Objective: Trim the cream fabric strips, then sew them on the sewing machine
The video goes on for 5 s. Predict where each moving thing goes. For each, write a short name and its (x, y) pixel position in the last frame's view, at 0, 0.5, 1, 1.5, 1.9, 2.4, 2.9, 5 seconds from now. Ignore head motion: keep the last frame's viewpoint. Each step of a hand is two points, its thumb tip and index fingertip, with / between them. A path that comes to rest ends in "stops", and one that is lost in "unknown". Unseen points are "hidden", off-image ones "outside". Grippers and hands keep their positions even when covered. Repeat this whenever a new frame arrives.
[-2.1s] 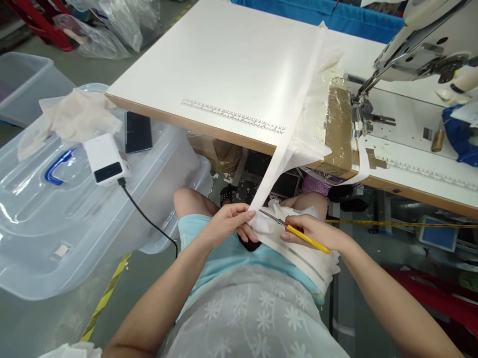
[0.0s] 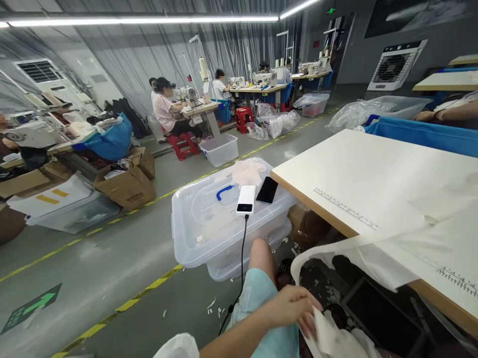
chain of cream fabric strips: (366, 249) (372, 254) (382, 252) (391, 249) (390, 250) (393, 249) (395, 253) (336, 250)
left hand: (314, 299)/(317, 303) (374, 340)/(362, 338) (368, 328)/(349, 331) (364, 324)/(352, 331) (363, 326)/(353, 335) (364, 327)/(352, 335) (362, 333)/(350, 342) (338, 246)/(334, 245)

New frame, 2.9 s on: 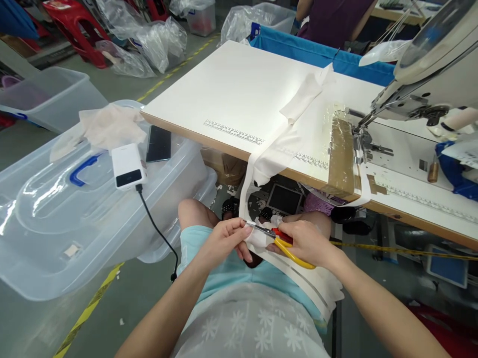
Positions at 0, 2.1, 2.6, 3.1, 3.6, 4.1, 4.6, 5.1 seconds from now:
yellow and red scissors: (279, 239) hidden hidden (391, 331) (287, 243) (283, 234) (281, 233) (278, 234)
chain of cream fabric strips: (269, 156) (239, 176) (253, 178) (285, 165) (281, 171) (283, 168) (283, 168) (284, 164)
left hand: (255, 226)/(252, 236) (232, 171)/(231, 172) (240, 185)/(235, 193) (263, 227)/(256, 229) (257, 220)/(255, 227) stops

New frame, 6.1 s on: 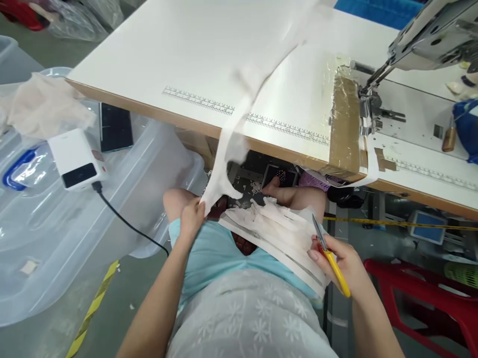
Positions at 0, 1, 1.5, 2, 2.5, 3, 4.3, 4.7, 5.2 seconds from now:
yellow and red scissors: (329, 256) (293, 241) (288, 240) (283, 237) (296, 240) (324, 263) (405, 324) (296, 250) (282, 243)
chain of cream fabric strips: (235, 129) (230, 133) (229, 132) (229, 131) (232, 129) (255, 97) (280, 143) (287, 152) (284, 151)
left hand: (208, 200)/(209, 201) (261, 221)/(257, 230) (257, 221)/(252, 232) (257, 225)/(250, 237) (276, 193)/(270, 200) (267, 85)/(261, 84) (255, 219)/(247, 224) (255, 227)/(251, 232) (249, 223)/(249, 233)
right hand: (308, 248)/(318, 257) (276, 249)/(295, 245) (273, 245)/(295, 243) (266, 243)/(289, 240) (279, 233)/(286, 239) (308, 249)/(317, 262) (370, 299)/(378, 301) (280, 254)/(300, 254) (266, 250)/(290, 245)

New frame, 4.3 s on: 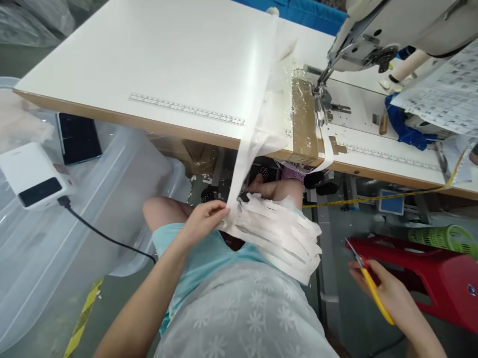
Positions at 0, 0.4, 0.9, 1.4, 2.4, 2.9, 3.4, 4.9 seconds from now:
yellow and red scissors: (367, 276) (275, 233) (262, 229) (261, 227) (274, 230) (276, 234) (280, 240) (264, 226)
chain of cream fabric strips: (250, 139) (256, 146) (254, 146) (254, 142) (229, 152) (223, 138) (206, 144) (224, 137)
left hand: (235, 210)/(229, 217) (234, 216)/(233, 223) (230, 214)/(232, 224) (229, 215)/(231, 225) (201, 184)/(206, 191) (230, 222)/(227, 212) (233, 250)/(229, 238) (234, 218)/(232, 225)
right hand: (341, 263)/(348, 265) (261, 238)/(279, 236) (248, 236)/(270, 230) (247, 231)/(270, 229) (259, 239)/(273, 239) unknown

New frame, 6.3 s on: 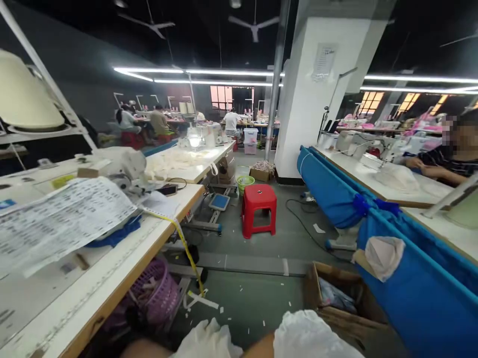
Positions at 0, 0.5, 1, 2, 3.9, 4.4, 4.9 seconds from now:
yellow and red scissors: hidden (180, 281) outside hidden hidden outside outside

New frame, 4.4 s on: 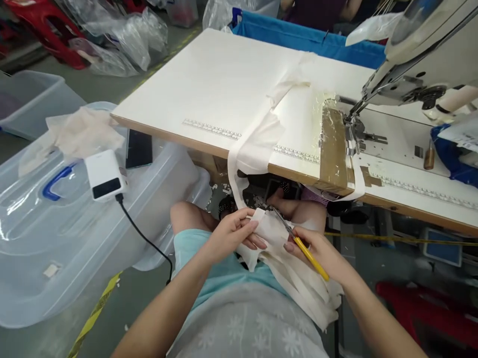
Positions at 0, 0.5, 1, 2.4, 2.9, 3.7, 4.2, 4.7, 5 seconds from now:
yellow and red scissors: (297, 242) (283, 242) (280, 243) hidden hidden (292, 242) (279, 235) stops
chain of cream fabric strips: (255, 141) (253, 141) (252, 146) (261, 138) (272, 159) (278, 153) stops
left hand: (263, 220)/(262, 221) (255, 220)/(251, 230) (254, 220)/(249, 231) (266, 108)/(258, 106) (271, 161)/(267, 144) (253, 227)/(250, 230) (250, 220)/(246, 229) stops
right hand: (281, 243)/(297, 247) (269, 246)/(289, 249) (266, 246)/(289, 248) unknown

